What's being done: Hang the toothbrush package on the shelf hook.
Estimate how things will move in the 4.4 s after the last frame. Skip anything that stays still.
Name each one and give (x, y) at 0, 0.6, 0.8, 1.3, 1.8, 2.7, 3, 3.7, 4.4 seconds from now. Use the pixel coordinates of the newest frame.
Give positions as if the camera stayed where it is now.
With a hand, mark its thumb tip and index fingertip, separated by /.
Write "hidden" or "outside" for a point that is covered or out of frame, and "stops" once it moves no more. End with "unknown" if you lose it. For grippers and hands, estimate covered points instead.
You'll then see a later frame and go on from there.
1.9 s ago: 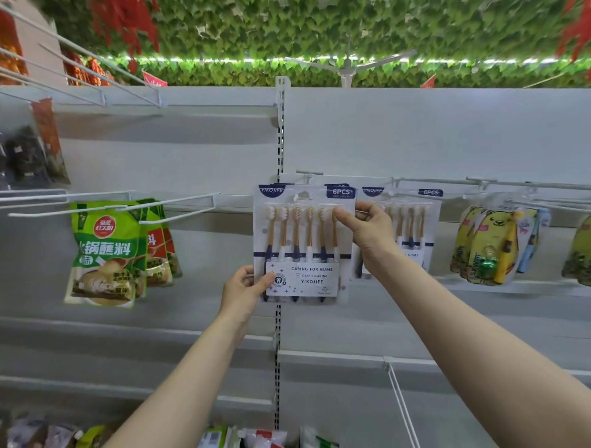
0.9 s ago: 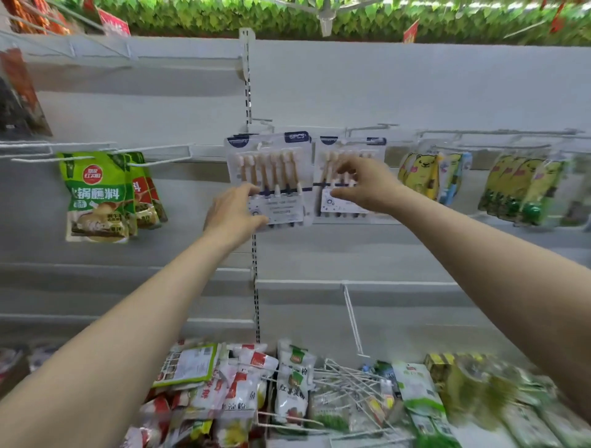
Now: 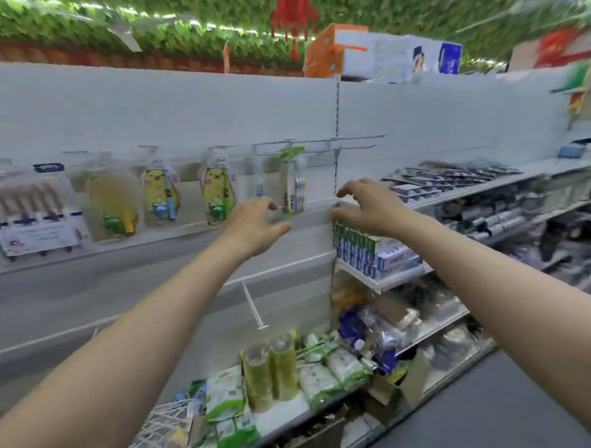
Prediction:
toothbrush in clear tube: hidden hidden hidden hidden hidden hidden (481, 156) (509, 154) (517, 180)
toothbrush in clear tube: hidden hidden hidden hidden hidden (489, 164) (489, 157) (512, 150) (514, 165)
left hand: (291, 222)/(275, 206) (444, 185)/(431, 177) (475, 185)/(462, 178) (524, 173)/(509, 169) (510, 155)/(495, 155) (488, 157)/(477, 159) (484, 153)/(474, 156) (513, 160)/(509, 157) (522, 192)/(517, 186)
right hand: (331, 210)/(339, 194) (469, 179)/(474, 169) (499, 181)/(503, 173) (551, 167)/(550, 162) (533, 155)/(530, 154) (488, 160)/(492, 161) (490, 156)/(486, 158) (516, 155)/(509, 149) (520, 175)/(509, 169)

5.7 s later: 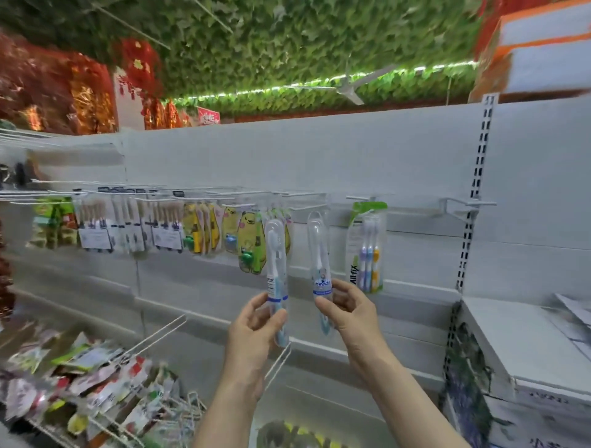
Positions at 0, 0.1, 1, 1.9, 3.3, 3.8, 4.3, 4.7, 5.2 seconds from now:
toothbrush in clear tube: (277, 280) (264, 273) (264, 263) (275, 272) (309, 248) (314, 249) (317, 240) stops
toothbrush in clear tube: (320, 272) (304, 269) (313, 249) (285, 222) hidden hidden hidden hidden hidden
left hand: (286, 313)/(276, 294) (271, 304)/(263, 285) (264, 289)/(258, 272) (270, 302)/(268, 283) (306, 272)/(305, 259) (310, 270)/(308, 256) (296, 270)/(291, 244) (346, 274)/(340, 238) unknown
right hand: (315, 299)/(324, 280) (298, 294)/(310, 277) (306, 268)/(318, 258) (275, 250)/(284, 250) (302, 235)/(306, 234) (309, 237)/(312, 235) (314, 249)/(330, 242) (403, 278)/(416, 246) unknown

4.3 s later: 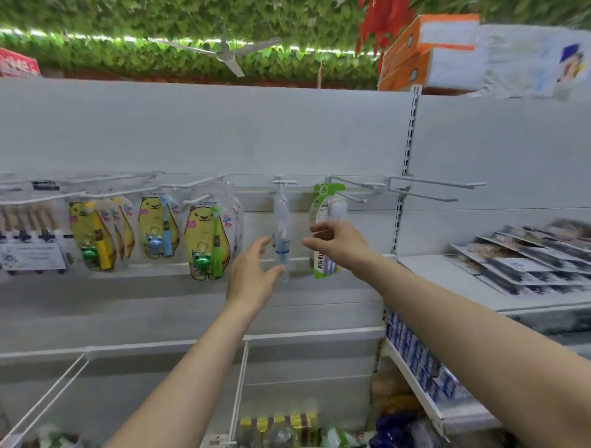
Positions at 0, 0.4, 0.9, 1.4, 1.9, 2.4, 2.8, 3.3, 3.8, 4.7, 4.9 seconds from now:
left hand: (285, 267)/(269, 239) (389, 265)/(365, 228) outside outside outside outside outside outside outside outside outside
right hand: (302, 241)/(310, 230) (431, 258)/(425, 226) outside outside outside outside outside outside outside outside outside

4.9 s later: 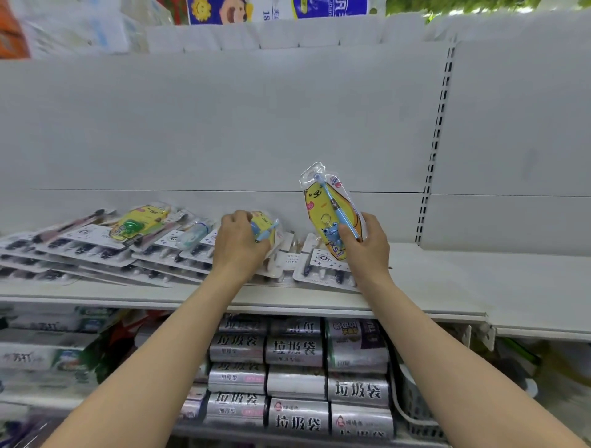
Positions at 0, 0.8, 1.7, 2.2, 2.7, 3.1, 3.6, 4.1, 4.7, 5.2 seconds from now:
yellow bear pack with blue toothbrush: (332, 212) (321, 200) outside outside outside outside outside outside outside outside
yellow bear pack with blue toothbrush: (262, 231) (244, 251) outside hidden outside outside outside outside outside outside
left hand: (266, 237)/(250, 217) (223, 253)/(213, 281) outside unknown
right hand: (343, 222)/(349, 215) (330, 220)/(339, 215) outside outside outside outside outside outside outside outside

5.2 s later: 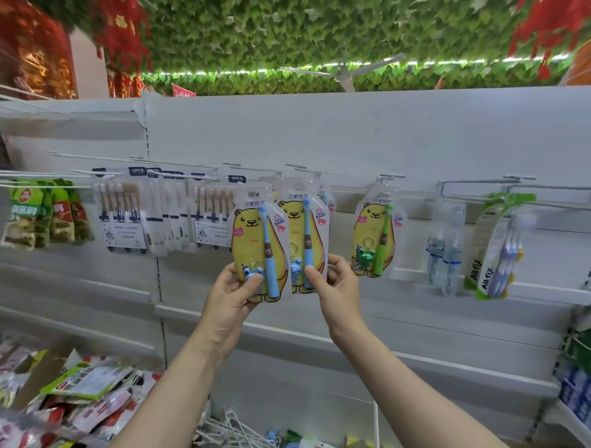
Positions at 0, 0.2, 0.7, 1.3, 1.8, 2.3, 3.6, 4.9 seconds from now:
yellow bear pack with blue toothbrush: (303, 236) (305, 232) (304, 232) (311, 224) (314, 220) hidden hidden hidden
yellow bear pack with blue toothbrush: (260, 245) (256, 244) (249, 242) (264, 241) (271, 246) (293, 238) (308, 223) (301, 224)
left hand: (265, 279)/(258, 264) (263, 279)/(254, 264) (259, 274)/(249, 261) (264, 275)/(258, 263) (270, 278)/(265, 265) (290, 268)/(286, 257) (302, 245)/(299, 244) (316, 324)/(313, 276)
right hand: (307, 267)/(314, 258) (310, 262)/(317, 254) (311, 259)/(317, 253) (313, 246)/(319, 242) (315, 244)/(322, 249) (313, 225)/(313, 224) (324, 217)/(323, 217) (389, 341)/(409, 294)

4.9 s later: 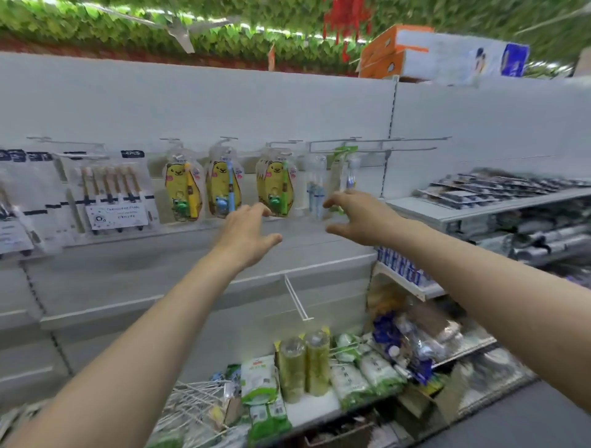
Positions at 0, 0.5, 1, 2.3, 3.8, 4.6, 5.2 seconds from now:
yellow bear pack with blue toothbrush: hidden hidden hidden outside (546, 175) (590, 164) outside
six-pack of toothbrushes: hidden hidden hidden outside (567, 184) outside outside
left hand: (283, 234)/(269, 211) (448, 229)/(427, 208) outside/(582, 202) outside (561, 177)/(545, 172) outside outside
right hand: (324, 227)/(325, 204) (492, 229)/(490, 208) outside outside (582, 181)/(571, 180) outside outside

